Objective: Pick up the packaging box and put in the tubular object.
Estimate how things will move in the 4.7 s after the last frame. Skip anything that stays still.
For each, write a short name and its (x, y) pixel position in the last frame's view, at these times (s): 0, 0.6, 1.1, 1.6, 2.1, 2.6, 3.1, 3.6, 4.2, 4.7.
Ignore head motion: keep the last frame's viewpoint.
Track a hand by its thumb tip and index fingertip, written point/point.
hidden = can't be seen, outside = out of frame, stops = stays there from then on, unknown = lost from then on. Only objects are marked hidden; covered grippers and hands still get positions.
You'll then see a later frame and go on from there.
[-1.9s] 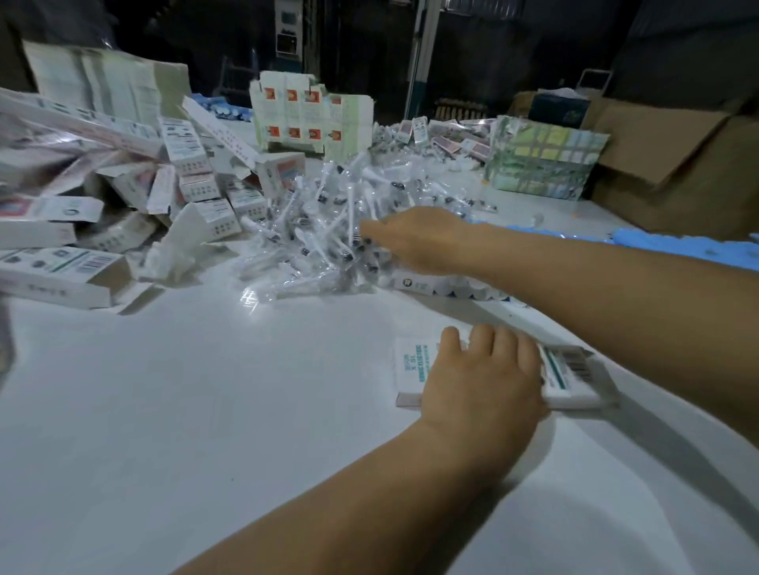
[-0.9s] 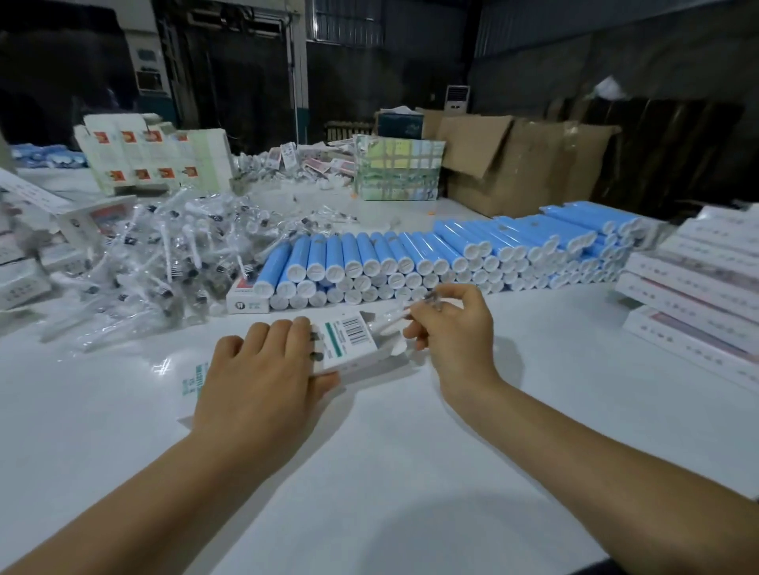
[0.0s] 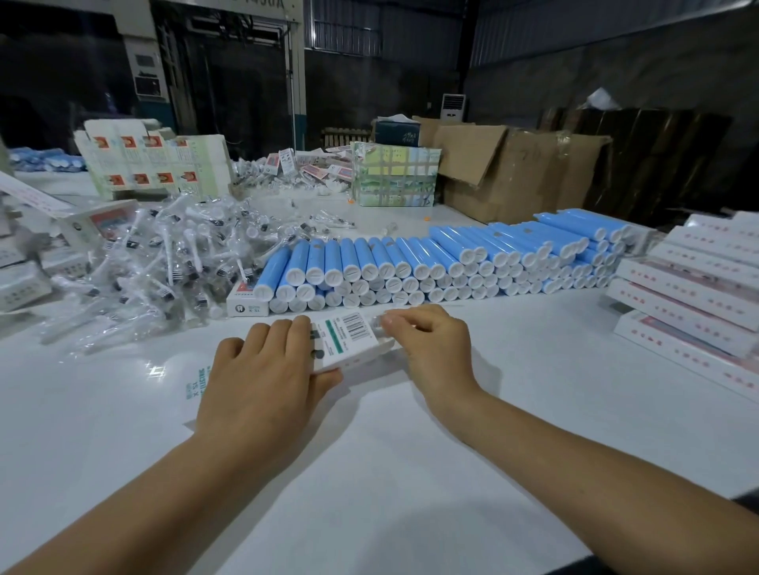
white toothbrush packaging box: (287, 360) (278, 365) (268, 358) (275, 366) (277, 371) (297, 364) (299, 368) (297, 367) (296, 369) (289, 372)
left hand: (335, 375)/(296, 346) (322, 386)/(289, 355) (315, 374)/(277, 338) (322, 385)/(288, 352) (325, 387)/(292, 350) (348, 370)/(312, 319) (335, 391)/(313, 324) (341, 380)/(311, 323) stops
right hand: (382, 316)/(379, 313) (380, 311)/(371, 278) (361, 338)/(346, 322) (363, 343)/(373, 298) (359, 343)/(343, 346) (355, 323)/(348, 314) (375, 321)/(345, 323) (381, 323)/(361, 295) (349, 344)/(363, 286) (370, 309)/(340, 310)

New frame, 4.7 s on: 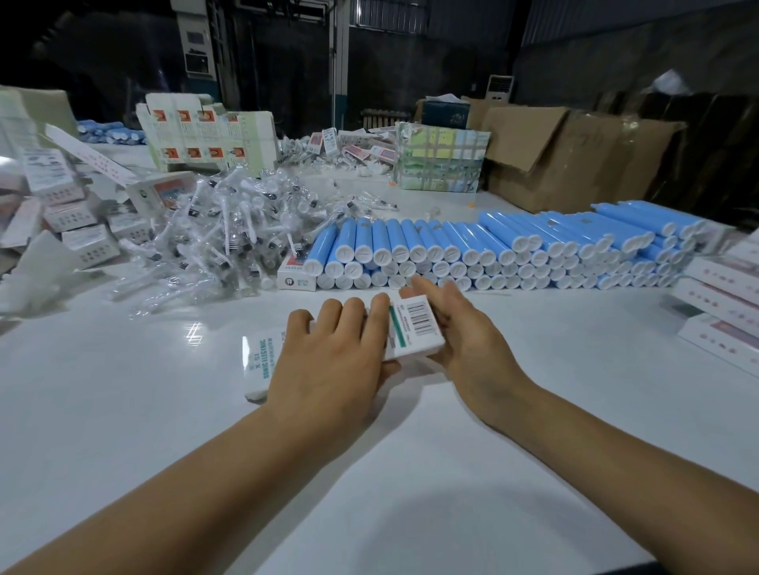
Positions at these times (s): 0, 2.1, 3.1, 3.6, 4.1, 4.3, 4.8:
white toothbrush packaging box: (344, 345) outside hidden hidden hidden hidden hidden
white toothbrush packaging box: hidden hidden outside outside (181, 261) (346, 353) (334, 360)
blue tubular toothbrush handle: hidden hidden hidden hidden hidden (516, 223) (501, 231)
left hand: (392, 360)/(367, 298) (373, 375)/(399, 363) unknown
right hand: (434, 288)/(398, 288) (675, 230)/(664, 222) unknown

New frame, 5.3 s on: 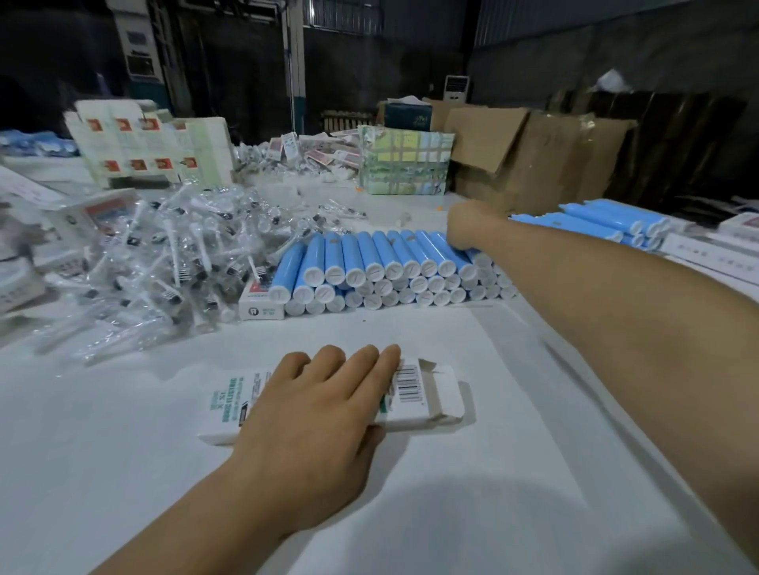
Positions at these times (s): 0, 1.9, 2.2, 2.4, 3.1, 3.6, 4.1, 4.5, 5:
white toothbrush packaging box: (320, 401) hidden (306, 391) (294, 382) (297, 381) (283, 377) (298, 389) (309, 385) (314, 385)
wrapped white toothbrush head: hidden hidden (313, 229) (452, 303) hidden hidden hidden hidden hidden

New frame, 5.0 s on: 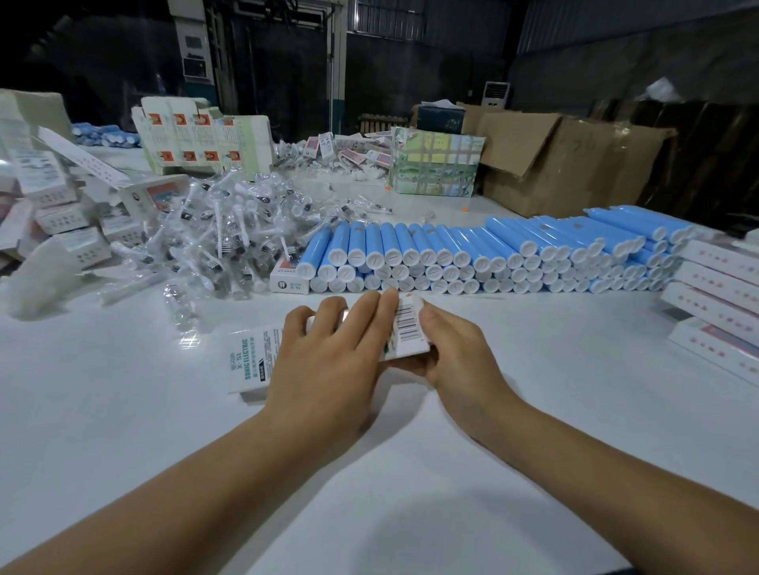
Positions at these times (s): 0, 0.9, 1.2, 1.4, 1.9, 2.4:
white toothbrush packaging box: (330, 344) (326, 341) (324, 343) (318, 348) (303, 279) (325, 321)
left hand: (365, 370)/(371, 294) (363, 364)/(366, 288) (368, 352)/(366, 286) (362, 371)/(361, 292) (289, 224)/(291, 205) (290, 359)/(307, 304)
right hand: (418, 308)/(385, 312) (393, 320)/(404, 275) (395, 321)/(399, 282) (399, 325)/(389, 303) (357, 343)/(369, 270) (349, 355)/(348, 307)

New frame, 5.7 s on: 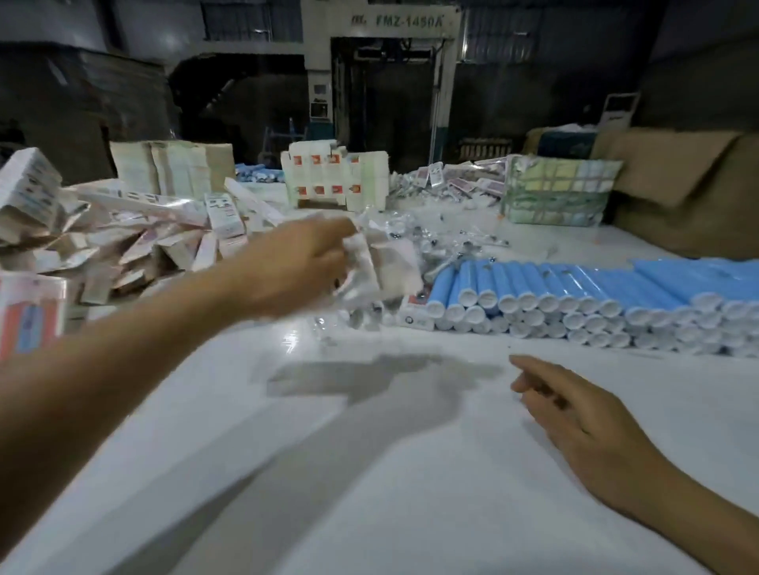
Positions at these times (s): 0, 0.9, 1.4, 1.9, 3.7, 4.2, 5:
white toothbrush packaging box: (326, 267) (440, 396) (450, 394) (446, 385) (449, 398) (435, 381) (435, 378)
wrapped white toothbrush head: hidden hidden hidden hidden (419, 250) (583, 360) hidden
blue tubular toothbrush handle: hidden hidden (655, 257) (613, 347) hidden hidden hidden
left hand: (362, 241)/(365, 250) (506, 414)/(478, 348) (506, 410)/(478, 344) (521, 398)/(485, 333) (548, 444)/(537, 378) (511, 397)/(470, 331) (510, 391)/(472, 325)
right hand: (519, 392)/(505, 367) (604, 265)/(605, 282) (632, 255)/(655, 232) (608, 334)/(701, 293) (430, 232)/(438, 222) (606, 350)/(625, 352) (592, 354)/(570, 351)

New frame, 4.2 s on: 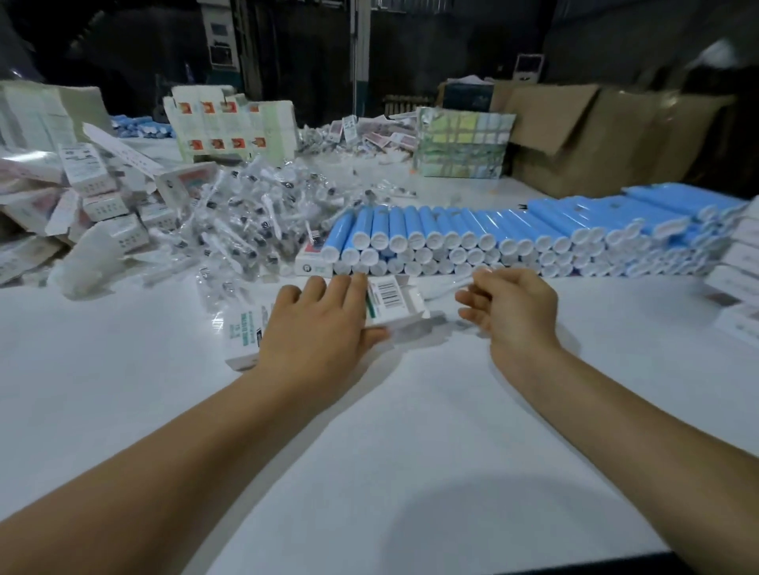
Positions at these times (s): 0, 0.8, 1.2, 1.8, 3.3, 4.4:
white toothbrush packaging box: (323, 318) (322, 315) (325, 320) (331, 329) (343, 328) (346, 305)
left hand: (389, 322)/(357, 269) (388, 317)/(357, 263) (391, 322)/(361, 264) (401, 334)/(370, 275) (395, 355)/(367, 286) (412, 292)/(376, 233)
right hand: (475, 275)/(488, 274) (458, 277)/(438, 275) (420, 302)/(424, 276) (413, 303)/(397, 315) (430, 297)/(404, 278) (425, 271)/(400, 257)

